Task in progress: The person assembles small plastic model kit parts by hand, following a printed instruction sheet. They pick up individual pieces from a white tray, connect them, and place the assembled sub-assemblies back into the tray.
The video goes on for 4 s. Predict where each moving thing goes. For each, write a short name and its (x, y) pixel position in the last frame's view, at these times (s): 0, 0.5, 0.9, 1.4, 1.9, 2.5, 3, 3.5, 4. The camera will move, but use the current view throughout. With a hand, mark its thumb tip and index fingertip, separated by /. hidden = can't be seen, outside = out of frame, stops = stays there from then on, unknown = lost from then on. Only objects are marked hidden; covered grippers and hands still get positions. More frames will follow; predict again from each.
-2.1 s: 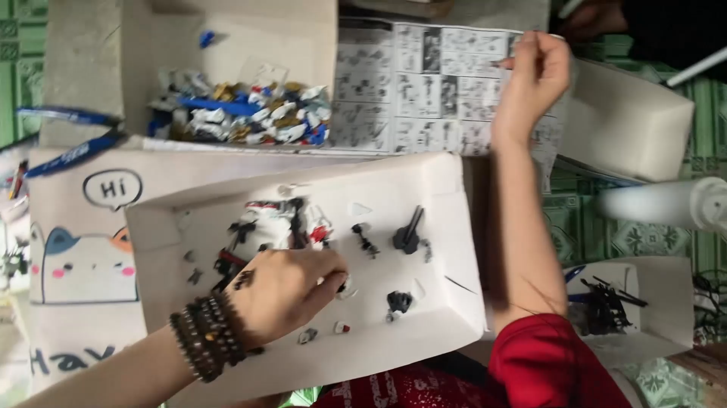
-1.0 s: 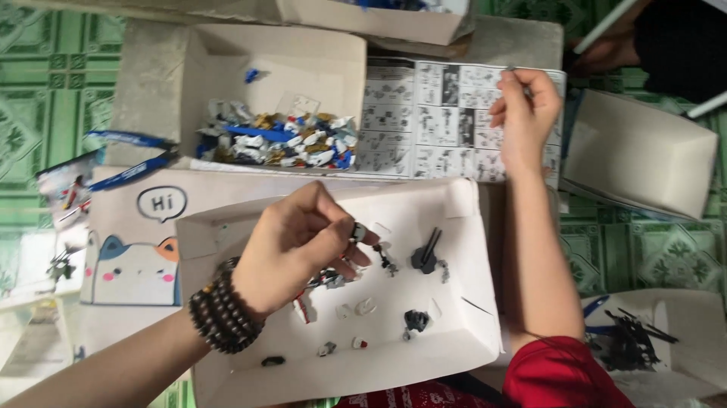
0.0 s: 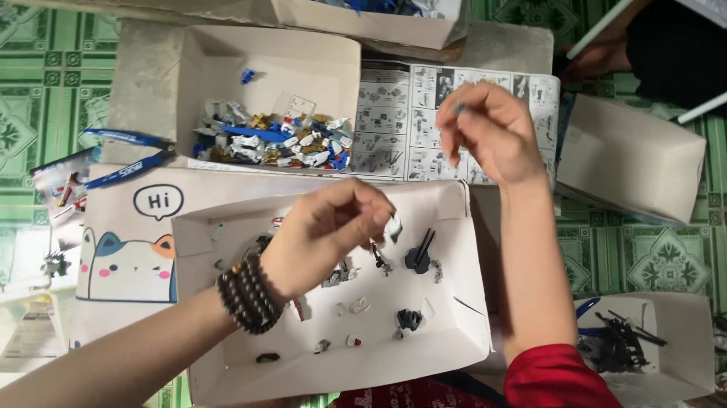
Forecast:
small black-and-white model part: (392, 229) (356, 206) (370, 217) hidden hidden (354, 238) (350, 246) (340, 205) (385, 153)
tiny gray model part: (459, 109) (366, 204) (380, 199) (420, 131) (421, 117) (416, 107) (415, 131) (401, 145) (393, 164)
left hand: (383, 223)/(388, 218) (336, 203)/(345, 192) (353, 230)/(364, 211) (351, 250)/(365, 221) (360, 240)/(351, 224) (347, 259)/(370, 225) (347, 269)/(362, 236) (344, 220)/(341, 197) (379, 161)/(388, 144)
right hand: (460, 120)/(452, 119) (377, 207)/(364, 206) (392, 206)/(384, 204) (424, 142)/(417, 141) (426, 128)/(425, 124) (423, 113)/(417, 111) (425, 135)/(420, 139) (407, 148)/(404, 150) (403, 171)/(403, 165)

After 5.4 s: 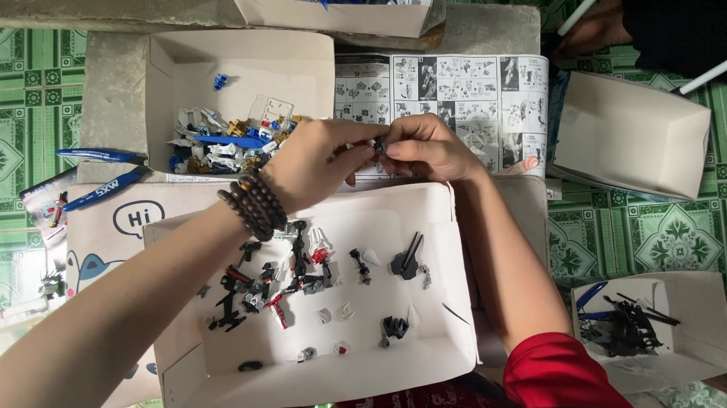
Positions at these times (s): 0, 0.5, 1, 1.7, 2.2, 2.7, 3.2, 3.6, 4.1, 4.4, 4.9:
small black-and-white model part: (377, 146) (382, 146) (380, 143) (373, 131) (374, 130) (375, 134) (376, 134) (379, 141) (387, 152) (388, 151) (393, 152)
left hand: (366, 145)/(382, 131) (369, 151)/(378, 150) (369, 151)/(376, 149) (363, 134)/(368, 132) (366, 137)/(368, 127) (369, 136)/(370, 108) (378, 142)/(374, 111) (379, 149)/(379, 111) (383, 157)/(386, 131) (384, 153)/(383, 141) (389, 167)/(393, 143)
right hand: (393, 149)/(394, 155) (399, 144)/(394, 148) (395, 140)/(392, 145) (394, 136)/(390, 145) (387, 139)/(386, 143) (388, 137)/(387, 144) (387, 137)/(383, 146) (384, 148)/(385, 131) (385, 160)/(392, 143) (383, 162)/(396, 134) (401, 171)/(417, 155)

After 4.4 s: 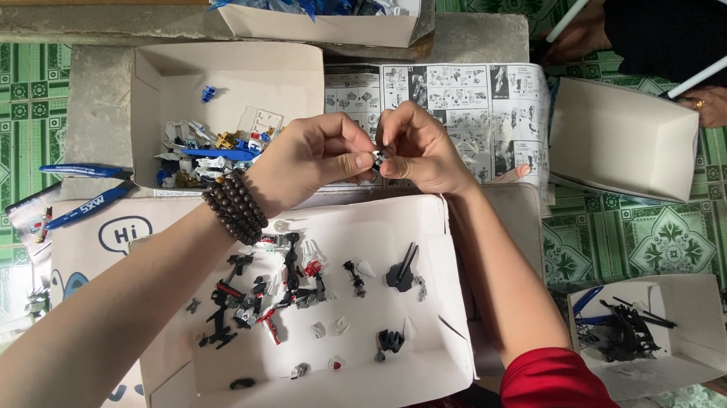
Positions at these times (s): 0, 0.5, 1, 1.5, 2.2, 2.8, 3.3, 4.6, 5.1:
small black-and-white model part: (377, 159) (383, 160) (380, 155) (381, 154) (382, 147) (385, 155) (376, 147) (373, 155) (370, 135)
left hand: (373, 161)/(372, 149) (378, 176)/(382, 151) (369, 162)/(377, 148) (367, 157)/(377, 143) (367, 151)/(377, 145) (372, 156)/(383, 154) (358, 141)/(368, 136) (352, 148)/(367, 143) (358, 139)/(369, 140)
right hand: (373, 170)/(385, 142) (391, 179)/(407, 161) (394, 167)/(401, 152) (392, 166)/(399, 147) (393, 142)/(386, 130) (399, 144)/(393, 140) (388, 157)/(375, 130) (366, 172)/(371, 144) (379, 136)/(370, 120)

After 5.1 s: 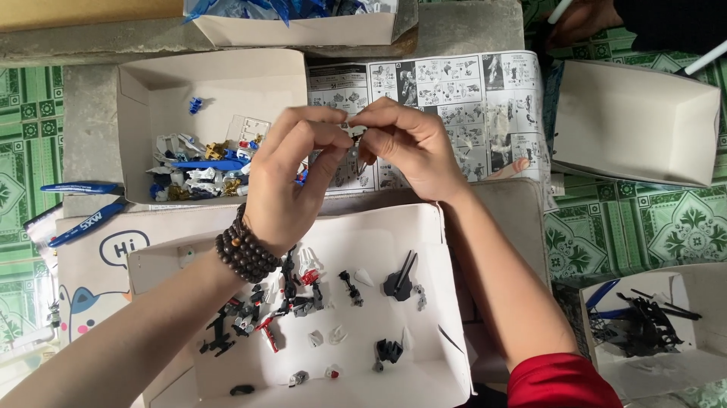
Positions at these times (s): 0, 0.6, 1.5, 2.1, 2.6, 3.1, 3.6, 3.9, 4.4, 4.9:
small black-and-white model part: (357, 134) (370, 124) (364, 122) (359, 126) (361, 118) (361, 120) (360, 122) (369, 115) (365, 121) (362, 120)
tiny gray model part: hidden (342, 130) (344, 130) (347, 128) (342, 116) (353, 117) (353, 116) hidden hidden hidden
left hand: (339, 140)/(349, 141) (325, 131)/(328, 121) (332, 139)/(346, 122) (339, 134)/(338, 119) (340, 120)/(341, 95) (347, 122)/(352, 106) (347, 121)/(357, 102) (353, 119)/(362, 103) (360, 127)/(366, 112) (348, 122)/(360, 127)
right hand: (365, 134)/(356, 118) (377, 122)/(361, 116) (375, 120)/(360, 111) (367, 128)/(365, 117) (373, 125)/(373, 113) (364, 131)/(372, 118) (359, 137)/(363, 113) (366, 133)/(370, 98) (361, 136)/(365, 108) (361, 136)/(363, 113)

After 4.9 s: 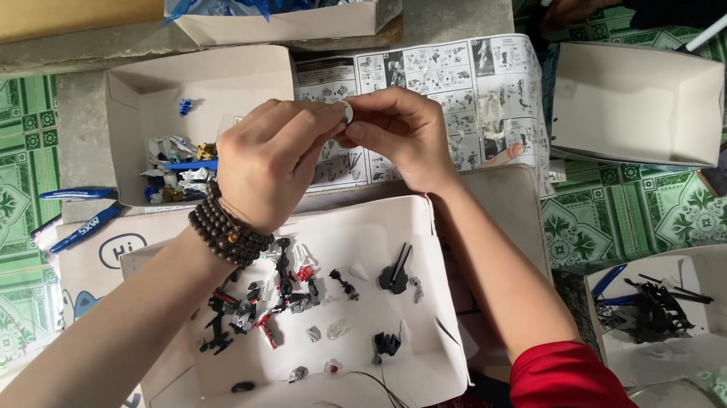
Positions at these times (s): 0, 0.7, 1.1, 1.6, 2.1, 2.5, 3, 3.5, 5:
small black-and-white model part: (346, 112) (343, 126) (343, 130) (349, 134) (351, 135) (350, 136) (350, 147) (344, 134) (346, 138)
left hand: (328, 115)/(339, 119) (324, 133)/(332, 125) (328, 139)/(338, 125) (332, 133)/(336, 131) (334, 138)/(343, 131) (332, 133)/(344, 125) (329, 153)/(348, 144) (345, 157)/(325, 124) (334, 152)/(328, 151)
right hand: (346, 129)/(348, 105) (350, 138)/(348, 119) (351, 144)/(349, 126) (363, 145)/(356, 126) (365, 144)/(357, 129) (365, 143)/(355, 130) (358, 158)/(362, 142) (352, 151)/(363, 129) (349, 152)/(357, 134)

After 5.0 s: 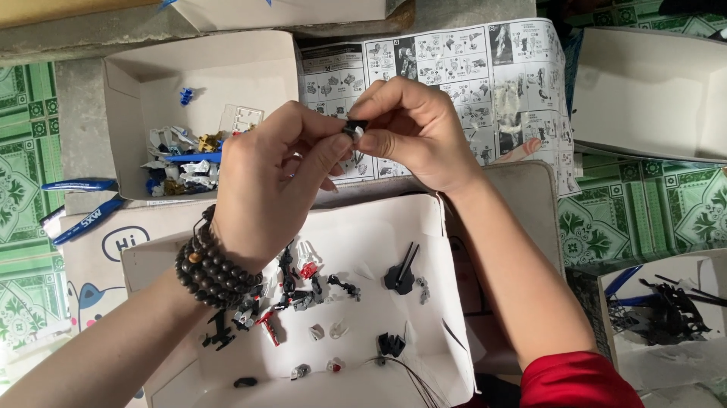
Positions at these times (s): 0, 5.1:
small black-and-white model part: (356, 129) (369, 113)
right hand: (358, 144)/(367, 124) (379, 104)/(364, 102)

